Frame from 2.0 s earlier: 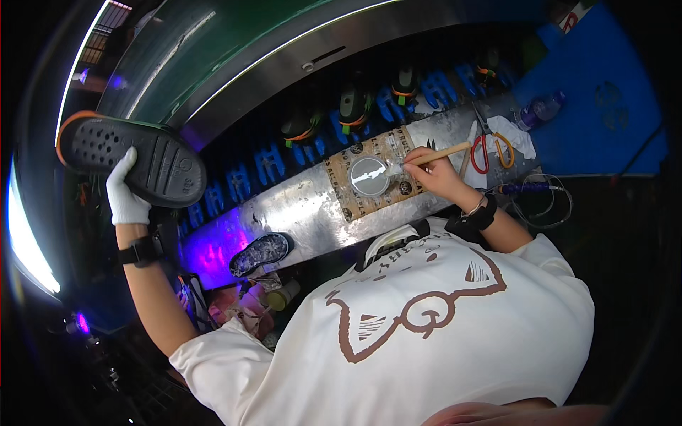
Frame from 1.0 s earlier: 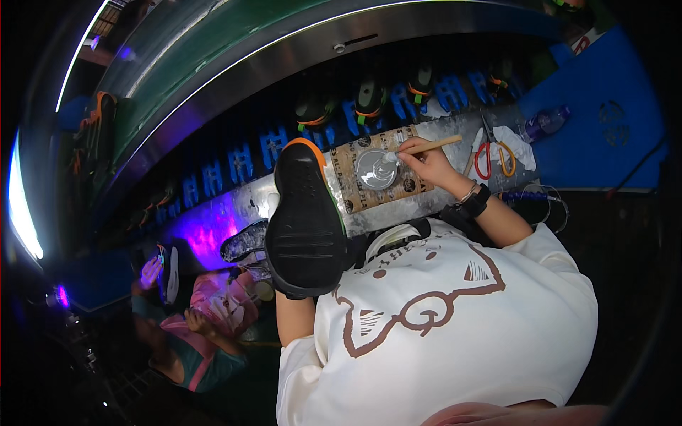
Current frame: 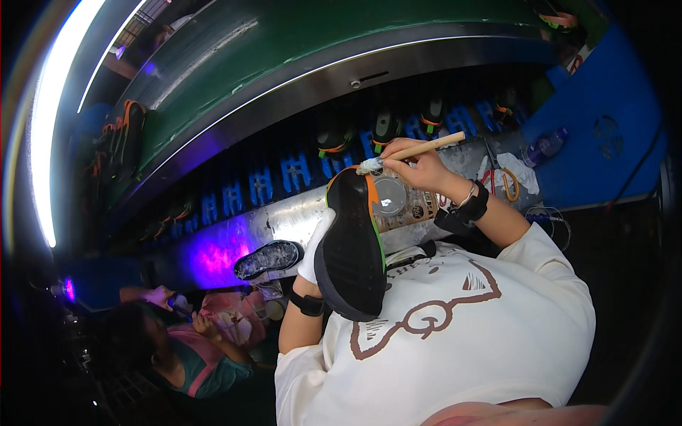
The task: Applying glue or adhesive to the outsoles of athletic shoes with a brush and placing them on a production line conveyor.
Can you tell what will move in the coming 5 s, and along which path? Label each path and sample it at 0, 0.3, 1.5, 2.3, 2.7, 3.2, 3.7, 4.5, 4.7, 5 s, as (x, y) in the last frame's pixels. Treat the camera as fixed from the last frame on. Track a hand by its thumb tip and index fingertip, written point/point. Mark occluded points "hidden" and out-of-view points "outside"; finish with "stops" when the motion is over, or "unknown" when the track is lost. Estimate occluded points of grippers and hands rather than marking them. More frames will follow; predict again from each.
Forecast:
wooden-handled glue brush: (413, 151) (414, 156) (415, 179) (417, 138) (477, 132) (463, 140) (520, 157) (490, 139) (472, 141) (447, 144)
black outsole with orange and green trim: (352, 243) (354, 232) (342, 209) (346, 220) (180, 109) (199, 96) outside hidden hidden hidden
left hand: (331, 212)/(357, 210) (329, 204)/(353, 201) (324, 175)/(324, 157) (327, 189)/(331, 164) (148, 122)/(154, 106) (195, 135)/(149, 134) outside (153, 144)/(128, 146) (141, 161)/(134, 160) (156, 194)/(129, 194)
right hand: (385, 165)/(383, 161) (386, 172)/(386, 168) (386, 210)/(387, 207) (392, 149)/(390, 147) (464, 130)/(457, 128) (445, 144)/(441, 143) (504, 156)/(502, 153) (473, 143)/(471, 139) (452, 148)/(449, 143) (429, 152)/(425, 149)

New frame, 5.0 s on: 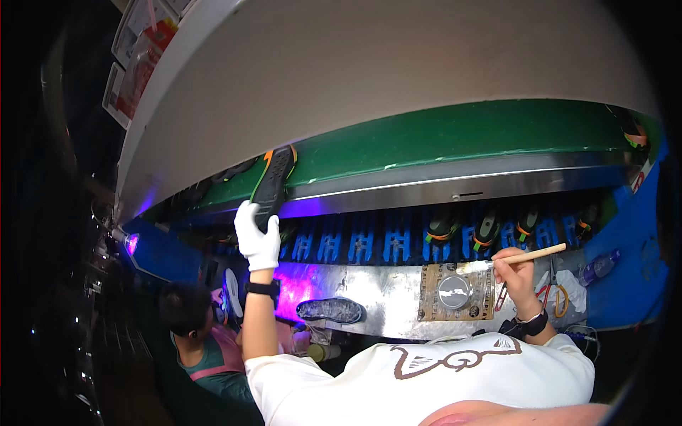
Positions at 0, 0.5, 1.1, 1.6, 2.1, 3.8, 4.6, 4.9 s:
wooden-handled glue brush: (514, 259) (534, 273) (496, 279) (486, 282) (496, 273) (474, 258) (467, 291) (508, 270)
black outsole with orange and green trim: (272, 189) (259, 164) (397, 310) (408, 308) (396, 243) (415, 268) (394, 263) (406, 266)
left hand: (272, 220)/(249, 209) (255, 167)/(220, 178) (364, 289)/(380, 273) (405, 309)/(411, 299) (408, 273)/(397, 244) (423, 281)/(418, 252) (402, 273)/(395, 247) (396, 272)/(401, 248)
right hand: (498, 263)/(496, 260) (516, 275)/(516, 270) (478, 285)/(479, 283) (472, 286)/(473, 284) (467, 280)/(465, 275) (448, 262)/(449, 257) (442, 304)/(442, 298) (486, 281)/(485, 275)

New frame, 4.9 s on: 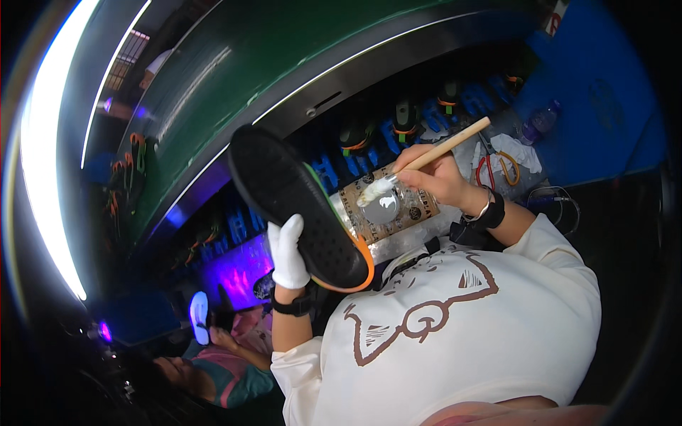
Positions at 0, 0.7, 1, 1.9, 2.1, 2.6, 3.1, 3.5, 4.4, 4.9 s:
wooden-handled glue brush: (425, 159) (558, 192) (542, 173) (445, 188) (431, 184) (454, 178) (433, 165) (418, 171) (421, 173) (419, 167)
black outsole with orange and green trim: (299, 208) outside outside stops
black outsole with orange and green trim: hidden hidden hidden (142, 166) (148, 160) (171, 156) (237, 271) (293, 265) (297, 259) (293, 267)
left hand: (295, 218)/(292, 189) outside outside (144, 185)/(142, 179) (152, 194)/(152, 185) (176, 158)/(163, 164) (235, 273)/(239, 238) (278, 273)/(289, 236) (271, 256)/(293, 231) (271, 259)/(297, 237)
right hand: (404, 182)/(399, 176) (545, 189)/(545, 183) (528, 172)/(526, 167) (428, 191)/(427, 185) (410, 190)/(410, 183) (439, 183)/(434, 177) (414, 179)/(412, 176) (402, 184)/(402, 181) (403, 185)/(403, 181) (402, 180)/(401, 176)

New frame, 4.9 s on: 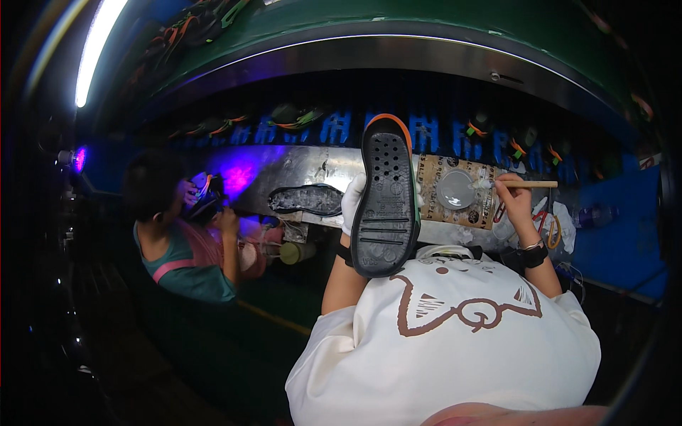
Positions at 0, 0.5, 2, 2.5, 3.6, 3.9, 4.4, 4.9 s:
wooden-handled glue brush: (516, 184) (512, 182) (505, 173) (489, 172) (476, 166) (472, 159) (467, 166) (477, 168)
black outsole with orange and green trim: (385, 196) (376, 196) (395, 296) (385, 289) (386, 210) (379, 202) (381, 198) (399, 195)
left hand: (366, 174)/(409, 169) (357, 172)/(398, 164) (371, 293)/(402, 272) (358, 273)/(400, 258) (387, 173)/(408, 182) (377, 166)/(399, 175) (374, 164)/(393, 167) (395, 164)/(407, 155)
right hand: (497, 184)/(497, 181) (495, 183)/(496, 179) (487, 181)/(487, 174) (473, 179)/(474, 177) (448, 165)/(448, 160) (442, 158)/(442, 153) (436, 170)/(437, 167) (446, 165)/(446, 164)

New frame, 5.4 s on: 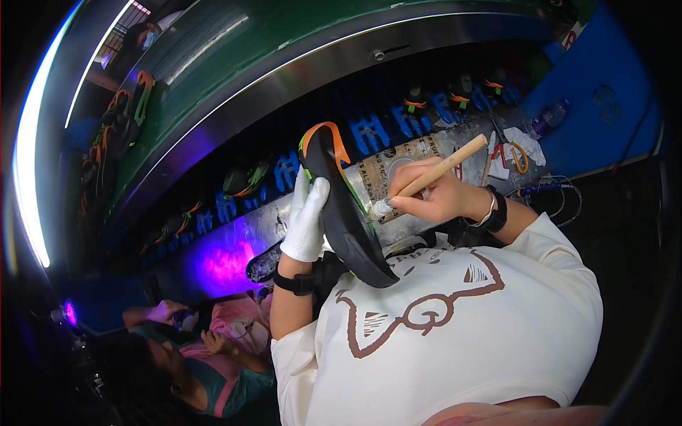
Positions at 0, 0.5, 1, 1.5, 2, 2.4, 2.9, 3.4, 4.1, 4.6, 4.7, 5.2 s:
wooden-handled glue brush: (428, 177) (426, 115) (436, 109) (452, 85) (470, 90) (483, 94) (553, 132) (529, 130) (478, 132) (463, 156) (454, 162) (438, 164)
black outsole with orange and green trim: (343, 206) (354, 215) (379, 201) (361, 167) (172, 53) (247, 35) hidden hidden hidden hidden hidden hidden
black outsole with orange and green trim: hidden hidden hidden hidden hidden hidden hidden hidden (164, 113) (193, 163) (225, 193) (299, 215)
left hand: (323, 179)/(324, 159) (331, 188)/(332, 164) (353, 174)/(352, 154) (341, 153)/(306, 137) (206, 33)/(153, 83) (242, 71)/(180, 78) outside (200, 60)/(178, 55) (157, 120)/(148, 117) (190, 158)/(202, 126) (219, 190)/(230, 142) (273, 206)/(305, 179)
right hand: (395, 202)/(397, 200) (401, 133)/(398, 132) (410, 129)/(409, 127) (439, 89)/(432, 85) unknown

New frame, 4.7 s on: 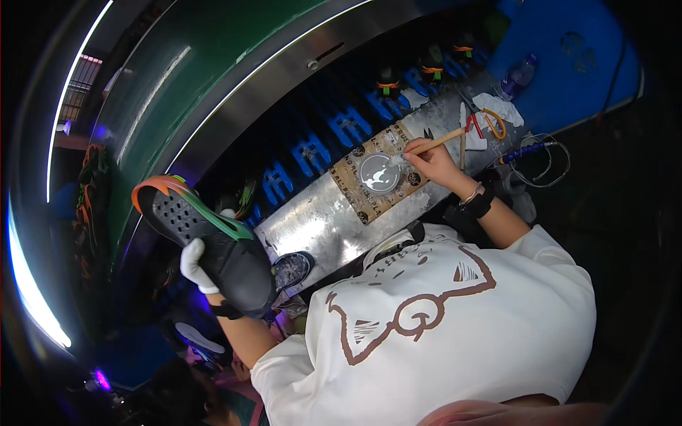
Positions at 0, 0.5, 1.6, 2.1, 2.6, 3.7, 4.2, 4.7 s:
wooden-handled glue brush: (428, 146) (413, 151) (391, 141) (397, 153) (397, 142) (400, 156) (387, 148) (426, 127)
black outsole with orange and green trim: (207, 244) (283, 242) (333, 244) (336, 237) (334, 236) (312, 233) (309, 236) (248, 210)
left hand: (200, 245)/(197, 192) (256, 240)/(279, 204) (310, 213)/(340, 206) (307, 213)/(329, 199) (312, 214)/(318, 183) (288, 218)/(287, 178) (282, 218)/(286, 182) (201, 204)/(211, 176)
right hand: (405, 157)/(406, 154) (397, 161)/(398, 159) (362, 161)/(357, 157) (369, 173)/(368, 167) (364, 161)/(364, 156) (365, 182)/(361, 178) (355, 169)/(350, 163) (401, 138)/(396, 132)

